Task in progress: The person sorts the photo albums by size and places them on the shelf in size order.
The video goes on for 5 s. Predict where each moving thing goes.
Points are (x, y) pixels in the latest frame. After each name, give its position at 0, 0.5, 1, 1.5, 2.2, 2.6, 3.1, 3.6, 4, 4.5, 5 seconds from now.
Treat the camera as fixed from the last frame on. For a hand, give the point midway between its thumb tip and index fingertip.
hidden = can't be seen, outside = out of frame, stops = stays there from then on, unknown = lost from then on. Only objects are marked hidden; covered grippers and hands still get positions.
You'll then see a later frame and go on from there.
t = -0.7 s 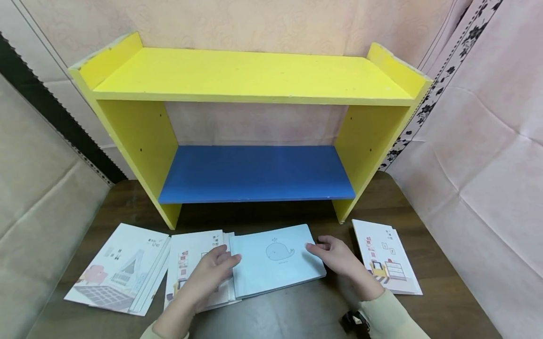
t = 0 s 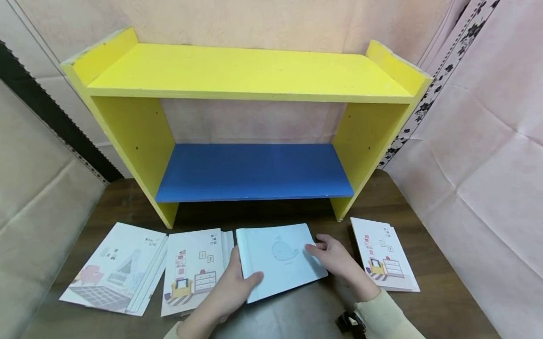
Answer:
light blue whale album stack: (280, 260) (275, 257) (269, 244) (273, 227) (276, 154) (269, 132) (264, 97) (260, 77) (259, 72) stops
left hand: (253, 255) (243, 248) (233, 239) (229, 239) (216, 185) (205, 167) (191, 116) (192, 83) (193, 78) (180, 94) (176, 201)
right hand: (310, 241) (304, 244) (308, 253) (316, 233) (320, 181) (323, 169) (332, 127) (323, 99) (321, 99) (312, 123) (268, 207)

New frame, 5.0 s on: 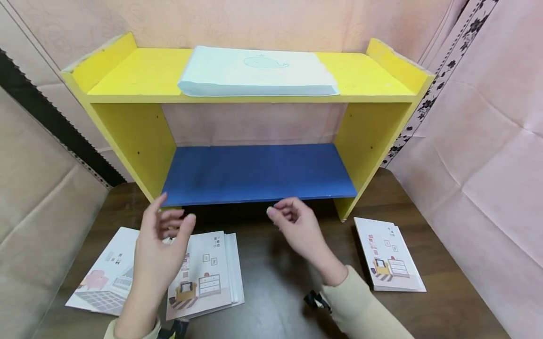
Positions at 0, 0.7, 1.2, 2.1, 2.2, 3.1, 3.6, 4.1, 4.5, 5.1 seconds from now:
white album stack with armchair cover: (205, 274) (205, 274) (206, 272) (210, 273) (212, 273) (233, 273) (244, 257) (263, 228) (268, 224) (274, 210)
left hand: (178, 205) (176, 245) (181, 255) (188, 259) (189, 260) (207, 259) (210, 250) (239, 251) (244, 244) (252, 229)
right hand: (270, 210) (249, 248) (243, 260) (241, 264) (241, 264) (249, 264) (260, 246) (279, 224) (283, 220) (291, 225)

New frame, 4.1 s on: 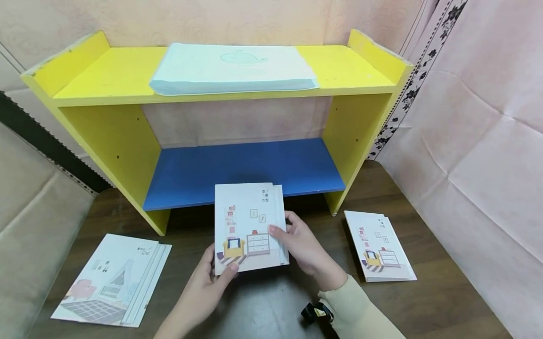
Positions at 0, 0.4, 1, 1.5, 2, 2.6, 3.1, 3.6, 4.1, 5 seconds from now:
white album stack with armchair cover: (250, 227) (254, 222) (260, 207) (270, 199) (276, 195) (283, 186) (293, 181) (304, 172) (308, 165) (308, 164)
left hand: (228, 251) (233, 244) (240, 229) (248, 217) (254, 214) (262, 210) (275, 204) (289, 196) (296, 193) (296, 196)
right hand: (268, 222) (272, 218) (280, 223) (289, 217) (296, 211) (305, 208) (315, 201) (325, 193) (329, 188) (335, 194)

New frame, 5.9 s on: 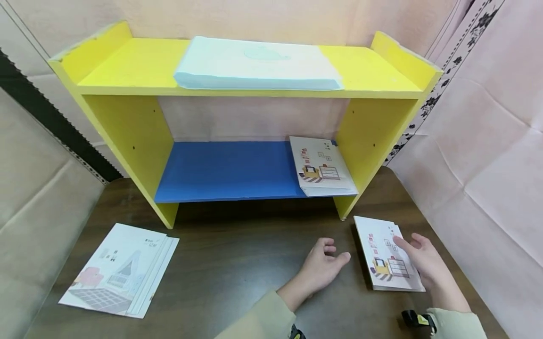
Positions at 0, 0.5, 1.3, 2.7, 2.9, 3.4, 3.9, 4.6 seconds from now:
white album stack with armchair cover: (388, 253) (365, 257) (362, 261) (324, 244) (313, 235) (273, 219) (270, 216) (275, 206)
left hand: (340, 246) (342, 257) (339, 262) (316, 256) (301, 240) (267, 228) (258, 224) (266, 229)

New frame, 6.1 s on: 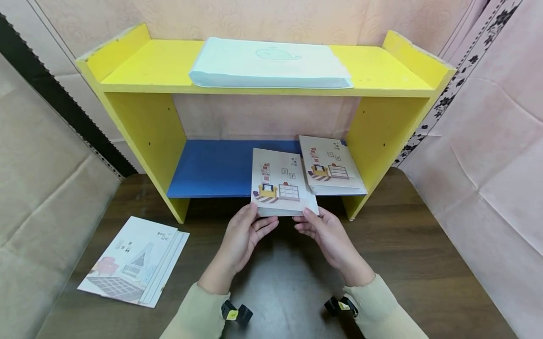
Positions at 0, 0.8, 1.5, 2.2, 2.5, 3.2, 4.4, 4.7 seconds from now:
white album stack with armchair cover: (282, 182) (279, 168) stops
white album stack with house cover: (135, 262) (135, 262) (135, 262) (135, 262) (135, 262) (135, 262) (172, 263) (201, 261)
left hand: (258, 202) (258, 193) (258, 191) (245, 214) (206, 223) (135, 231) (157, 243) (178, 245)
right hand: (300, 210) (297, 197) (298, 194) (270, 217) (246, 228) (211, 246) (201, 262) (210, 255)

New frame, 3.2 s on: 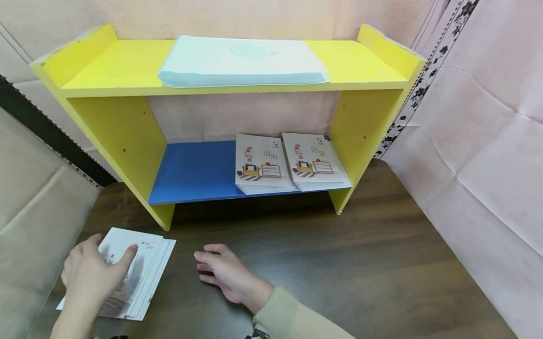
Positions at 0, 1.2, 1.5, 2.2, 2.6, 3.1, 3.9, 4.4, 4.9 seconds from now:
white album stack with house cover: (126, 271) (155, 272) (185, 267) (191, 249) (196, 230) (195, 221) (198, 202) (202, 191) (204, 174)
left hand: (116, 242) (141, 253) (163, 254) (178, 256) (193, 254) (184, 244) (180, 232) (185, 216) (190, 202)
right hand: (198, 251) (188, 269) (197, 260) (217, 239) (221, 226) (217, 234) (225, 229) (228, 216) (228, 204)

